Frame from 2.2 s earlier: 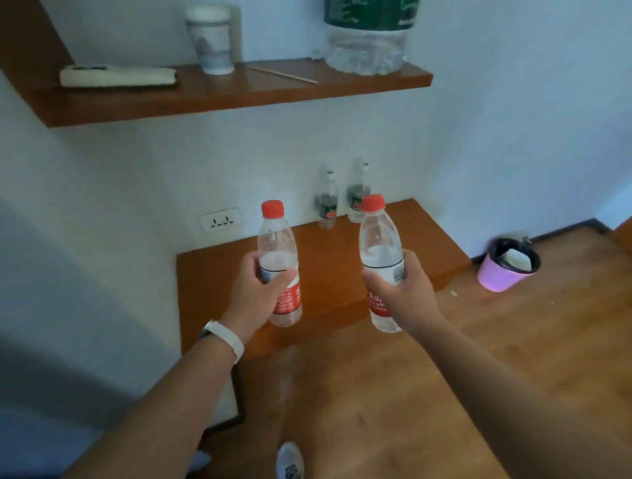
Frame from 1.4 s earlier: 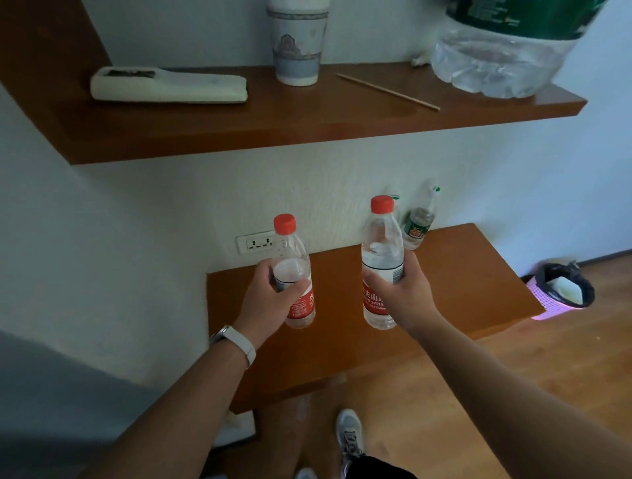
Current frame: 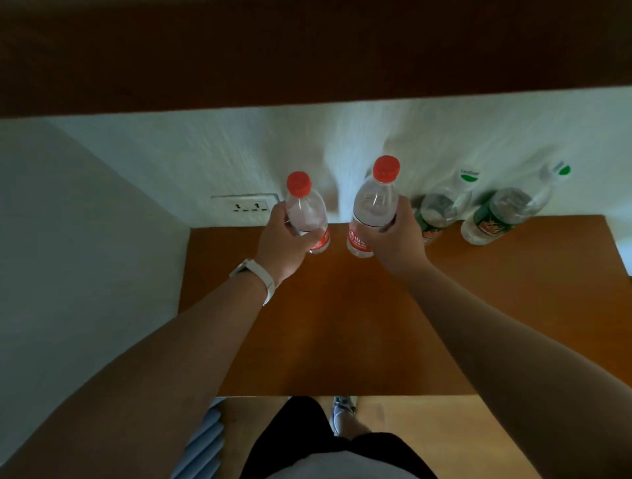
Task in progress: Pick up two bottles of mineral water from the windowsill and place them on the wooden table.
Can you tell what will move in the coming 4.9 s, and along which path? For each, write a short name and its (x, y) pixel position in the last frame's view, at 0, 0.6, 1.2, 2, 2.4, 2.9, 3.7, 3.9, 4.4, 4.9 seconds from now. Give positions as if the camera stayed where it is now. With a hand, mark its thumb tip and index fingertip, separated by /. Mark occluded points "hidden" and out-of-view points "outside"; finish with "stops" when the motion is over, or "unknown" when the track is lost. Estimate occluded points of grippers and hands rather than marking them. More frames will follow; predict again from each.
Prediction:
left hand: (324, 230)/(303, 205) (326, 228)/(304, 201) (308, 233)/(280, 201) (181, 356)/(162, 302) outside unknown
right hand: (351, 224)/(377, 201) (350, 223)/(376, 197) (373, 208)/(396, 182) (253, 327)/(252, 265) outside unknown

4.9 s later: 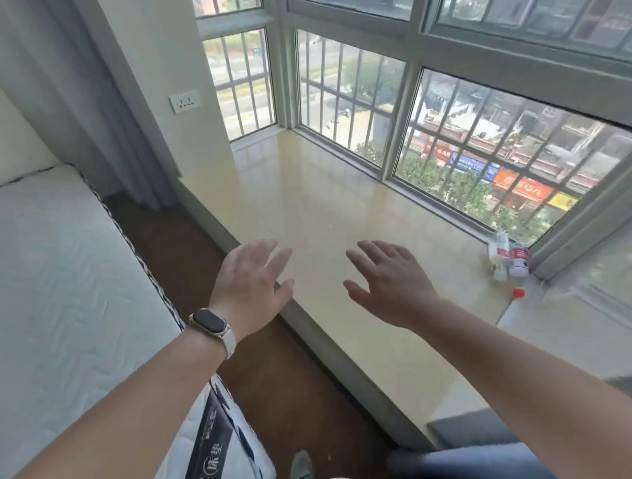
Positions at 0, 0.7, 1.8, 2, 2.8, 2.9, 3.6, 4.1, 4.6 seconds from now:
white-capped clear bottle with green neck label: (500, 259) (500, 259) (500, 259) (500, 259) (500, 259) (500, 259) (500, 259) (497, 257) (480, 253)
left hand: (287, 279)/(282, 256) (303, 223)/(301, 206) (404, 162)/(405, 154) (413, 164)/(417, 158) (461, 224)/(470, 220) (463, 234)/(470, 231) (486, 256)/(507, 248) (487, 256)/(506, 247) (472, 253)/(487, 242)
right hand: (348, 282)/(352, 258) (344, 222)/(353, 205) (455, 182)/(470, 176) (459, 191)/(477, 190) (502, 248)/(516, 258) (499, 255)/(514, 263) (509, 289)/(528, 290) (508, 287)/(520, 287) (517, 271)/(526, 271)

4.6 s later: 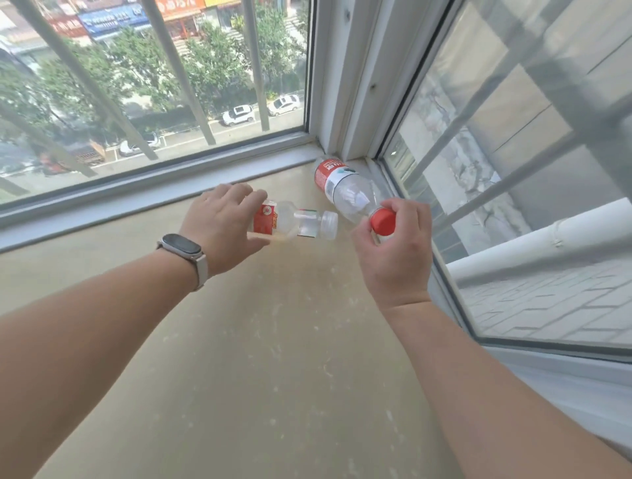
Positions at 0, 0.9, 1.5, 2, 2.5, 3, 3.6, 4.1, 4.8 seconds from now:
white-capped clear bottle with green neck label: (274, 219) (258, 270) (273, 273) (260, 270) hidden hidden hidden hidden hidden
red-capped water bottle with red and blue label: (350, 192) (359, 274) (355, 254) (368, 245) (466, 389) hidden hidden hidden hidden
left hand: (268, 241)/(261, 196) (281, 304)/(256, 274) (292, 306)/(270, 283) (288, 300)/(257, 277) outside unknown
right hand: (369, 222)/(382, 209) (344, 263)/(383, 236) (333, 281)/(364, 248) (341, 290)/(375, 247) outside/(484, 421) unknown

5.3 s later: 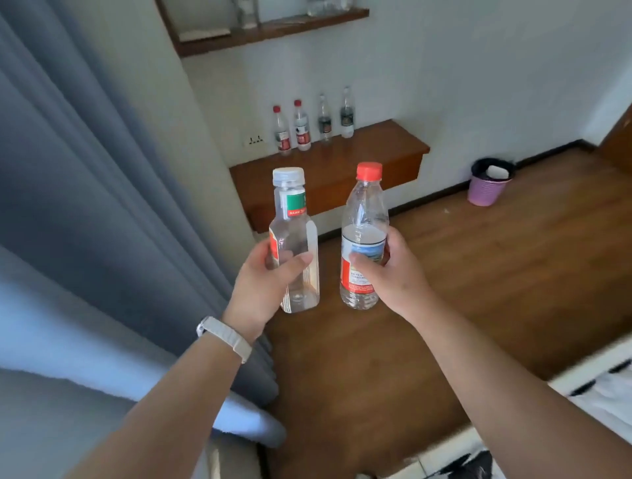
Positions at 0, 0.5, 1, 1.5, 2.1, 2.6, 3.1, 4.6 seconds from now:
white-capped clear bottle with green neck label: (295, 245) (296, 182) (297, 148) (358, 122) (427, 86) (410, 76) (391, 68) (368, 90)
red-capped water bottle with red and blue label: (364, 238) (350, 182) (345, 149) (403, 123) (466, 93) (445, 79) (418, 65) (383, 88)
left hand: (309, 247)/(292, 235) (302, 182)/(294, 177) (300, 148)/(299, 147) (364, 120)/(359, 122) (438, 83)/(425, 88) (418, 73)/(411, 79) (397, 64)/(391, 69) (376, 91)/(369, 94)
right hand: (347, 254)/(366, 224) (335, 190)/(356, 173) (331, 155)/(350, 143) (390, 130)/(405, 119) (455, 99)/(466, 90) (437, 84)/(446, 76) (412, 68)/(418, 63) (385, 94)/(383, 87)

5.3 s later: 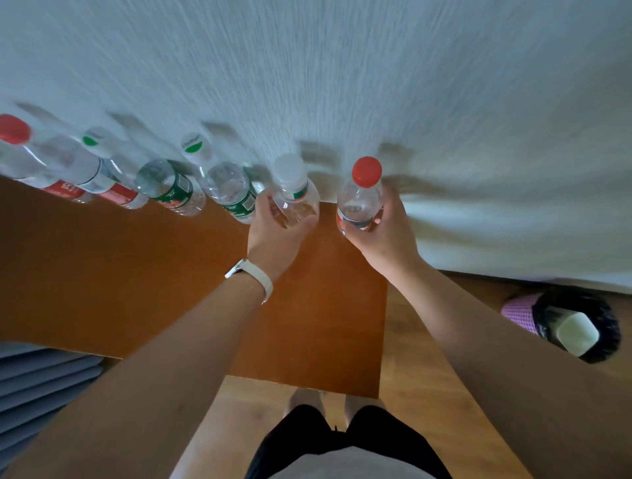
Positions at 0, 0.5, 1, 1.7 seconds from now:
left hand: (318, 217)/(286, 195) (323, 218)/(279, 190) (316, 218)/(287, 202) (332, 219)/(288, 196)

